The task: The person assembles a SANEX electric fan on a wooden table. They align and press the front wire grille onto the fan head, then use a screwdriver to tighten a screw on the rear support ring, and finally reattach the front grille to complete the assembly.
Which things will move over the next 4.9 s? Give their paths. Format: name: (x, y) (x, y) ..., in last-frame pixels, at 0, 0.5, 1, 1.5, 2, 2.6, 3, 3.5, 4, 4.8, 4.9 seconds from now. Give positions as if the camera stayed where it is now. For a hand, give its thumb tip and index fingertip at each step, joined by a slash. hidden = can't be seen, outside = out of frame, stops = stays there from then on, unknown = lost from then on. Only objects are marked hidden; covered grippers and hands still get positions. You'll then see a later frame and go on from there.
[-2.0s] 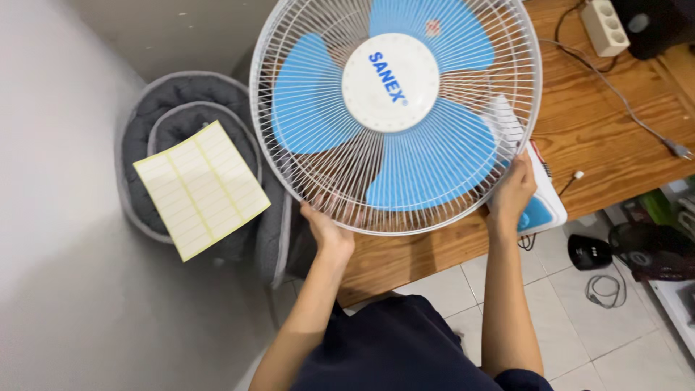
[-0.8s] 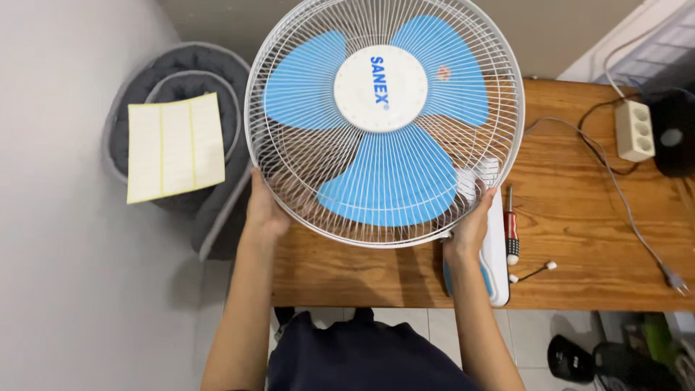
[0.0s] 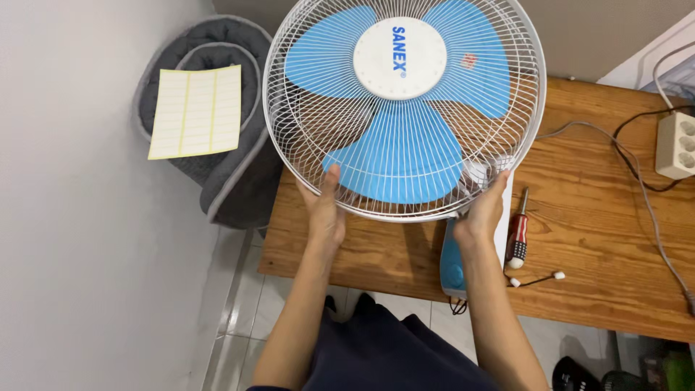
left hand: (335, 171)/(302, 162) (340, 177)/(303, 168) (345, 177)/(303, 170) (340, 181)/(302, 168) (338, 181)/(294, 173) (330, 208)/(324, 193) (391, 203)/(348, 209) (420, 195)/(367, 198) (408, 194)/(364, 206) (417, 194)/(365, 205) (418, 195)/(365, 205)
right hand: (509, 174)/(484, 166) (513, 165)/(478, 154) (526, 173)/(498, 167) (541, 148)/(528, 141) (534, 134)/(522, 128) (536, 129)/(530, 120) (533, 129)/(528, 119) (537, 128)/(524, 129) (538, 120)/(525, 142) (545, 112)/(535, 118) (542, 111)/(529, 116)

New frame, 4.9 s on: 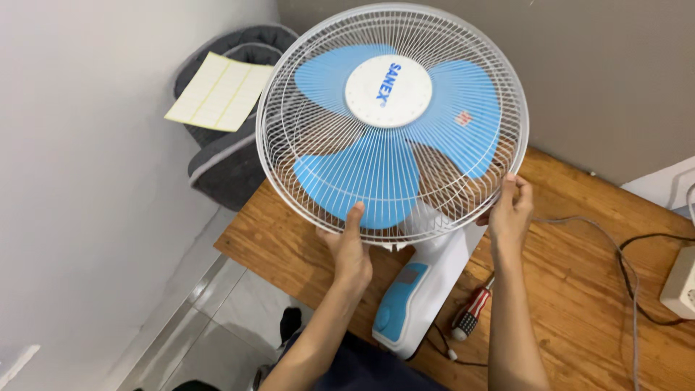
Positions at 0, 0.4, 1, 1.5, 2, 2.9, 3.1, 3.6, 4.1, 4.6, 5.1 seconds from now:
SANEX electric fan with white wire grille and blue blades: (391, 111) (386, 115) (383, 115) (387, 116) (389, 112) (386, 105) (386, 106) (387, 104) (384, 105) stops
left hand: (362, 209)/(321, 208) (359, 212)/(321, 211) (304, 223)/(323, 211) (310, 221)/(319, 222) (322, 209)/(321, 222) (321, 203)/(338, 208) (316, 207)/(331, 211) (268, 173)/(305, 188) (294, 133)/(289, 128) (290, 136)/(283, 134) (291, 135)/(279, 134)
right hand: (510, 175)/(502, 179) (511, 170)/(497, 180) (509, 169)/(497, 179) (515, 172)/(502, 179) (484, 195)/(499, 197) (367, 223)/(390, 224) (366, 215)/(392, 218) (378, 210)/(401, 224) (369, 215)/(422, 246) (387, 231)/(426, 239) (365, 222)/(385, 222)

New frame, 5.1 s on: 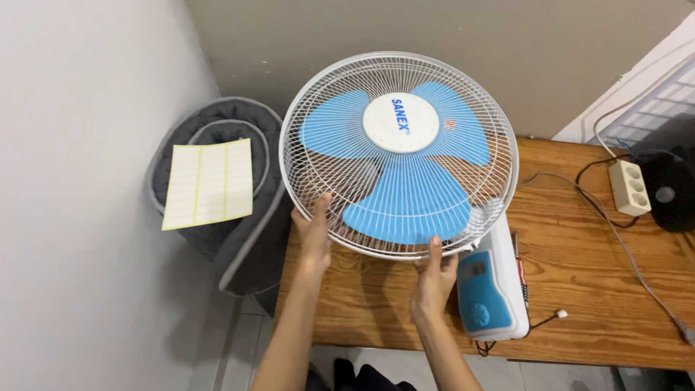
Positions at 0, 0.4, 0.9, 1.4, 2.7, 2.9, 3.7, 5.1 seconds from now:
SANEX electric fan with white wire grille and blue blades: (400, 141) (397, 141) (384, 141) (390, 142) (384, 145) (385, 144) (387, 144) (392, 163)
left hand: (330, 194)/(301, 198) (335, 197)/(297, 212) (326, 202)/(304, 204) (276, 162)/(266, 164) (280, 134)/(290, 138) (281, 134)/(289, 133) (278, 127)/(287, 138) (299, 112)/(289, 97)
right hand: (437, 241)/(442, 234) (438, 248)/(458, 247) (405, 226)/(453, 250) (405, 231)/(451, 254) (412, 243)/(436, 253) (414, 238)/(442, 246) (430, 264)/(440, 257) (443, 267)/(440, 253)

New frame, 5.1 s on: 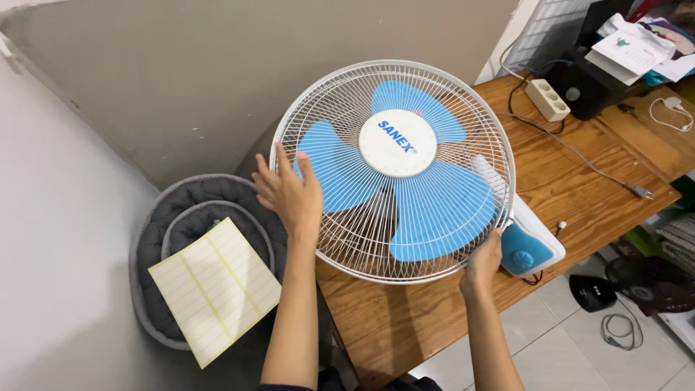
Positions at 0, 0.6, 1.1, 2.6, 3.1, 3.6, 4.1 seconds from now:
SANEX electric fan with white wire grille and blue blades: (395, 160) (395, 159) (390, 160) (380, 160) stops
left hand: (303, 157)/(277, 146) (319, 166)/(288, 154) (414, 176)/(395, 154) (518, 165)/(504, 155) (512, 161)/(497, 153) (512, 160)/(500, 158) (528, 161)/(503, 158)

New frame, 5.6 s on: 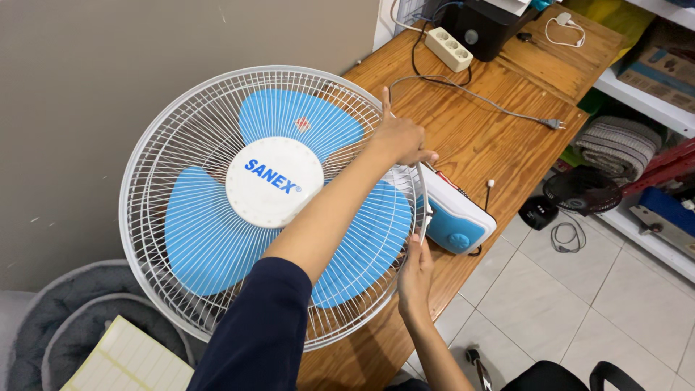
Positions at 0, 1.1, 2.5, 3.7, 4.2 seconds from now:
SANEX electric fan with white wire grille and blue blades: (275, 198) (290, 201) (302, 210) (308, 201) (306, 203)
left hand: (435, 161)/(410, 153) (354, 136)/(347, 129) (159, 132)/(174, 147) (162, 132)/(174, 150) (158, 129)/(167, 144)
right hand: (416, 237)/(402, 226) (422, 244)/(409, 235) (434, 244)/(424, 238) (220, 69)/(226, 68) (234, 76)/(241, 84)

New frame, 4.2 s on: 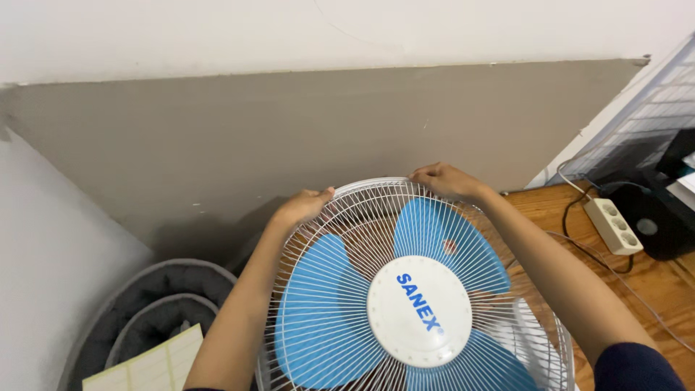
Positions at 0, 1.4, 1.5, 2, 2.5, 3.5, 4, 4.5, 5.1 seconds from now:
SANEX electric fan with white wire grille and blue blades: (419, 317) (419, 312) (418, 311) (420, 308) (420, 303) stops
left hand: (334, 190)/(328, 199) (332, 191)/(328, 197) (331, 190)/(329, 201) (331, 191)/(332, 204) (330, 192)/(332, 204) (304, 204)/(307, 223) (306, 205)/(307, 217) (297, 203)/(296, 232) (277, 226)/(274, 253)
right hand: (414, 175)/(411, 179) (413, 174)/(405, 180) (413, 175)/(405, 181) (402, 171)/(392, 180) (349, 181)/(351, 190) (331, 183)/(345, 190) (332, 185)/(333, 192) (331, 183)/(330, 190) (274, 226)/(281, 228)

